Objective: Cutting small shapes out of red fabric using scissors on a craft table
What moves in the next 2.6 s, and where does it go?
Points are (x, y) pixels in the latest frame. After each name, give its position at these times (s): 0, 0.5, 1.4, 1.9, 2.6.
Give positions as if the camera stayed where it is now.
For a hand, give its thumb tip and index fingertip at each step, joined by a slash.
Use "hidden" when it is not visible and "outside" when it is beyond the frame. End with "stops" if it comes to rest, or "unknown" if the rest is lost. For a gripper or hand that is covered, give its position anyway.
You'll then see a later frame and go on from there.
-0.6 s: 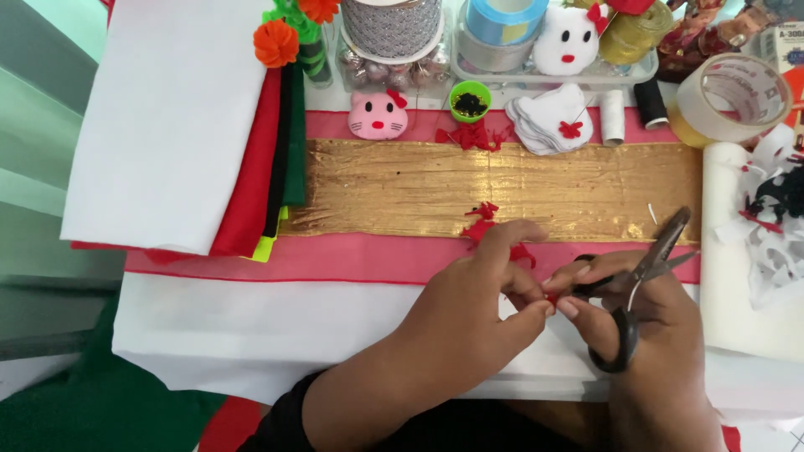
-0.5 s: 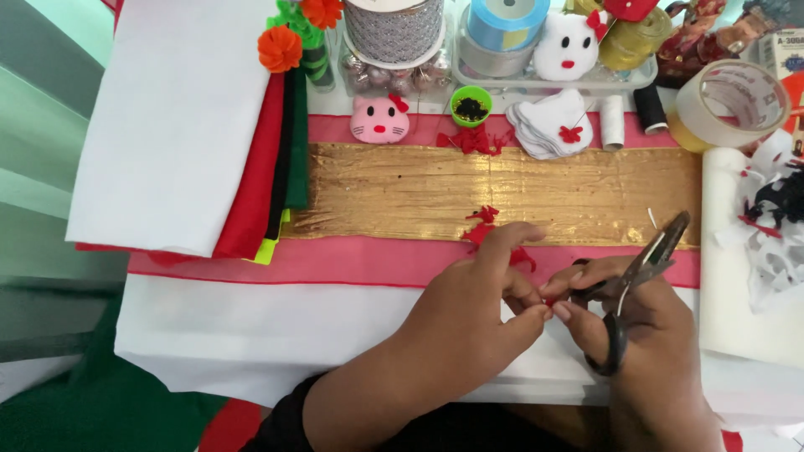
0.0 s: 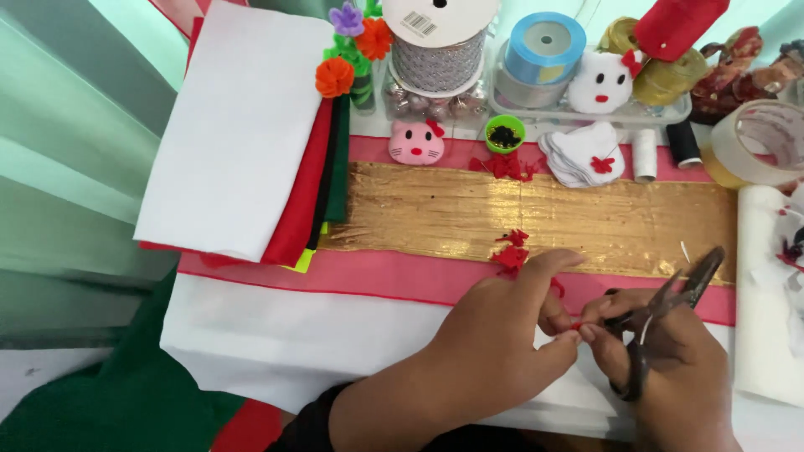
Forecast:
black-handled scissors: (646, 323) (661, 328) (588, 348) (587, 345) (596, 350)
small red fabric piece: (575, 326) (581, 301) (575, 293) stops
left hand: (572, 339)/(581, 260) (573, 311)/(578, 273) (570, 307)/(569, 271) (556, 300)/(564, 260) (557, 301)/(553, 238)
right hand: (586, 336)/(605, 315) (589, 330)/(618, 308) (549, 371)/(573, 358) (548, 373)/(565, 341) (560, 380)/(570, 360)

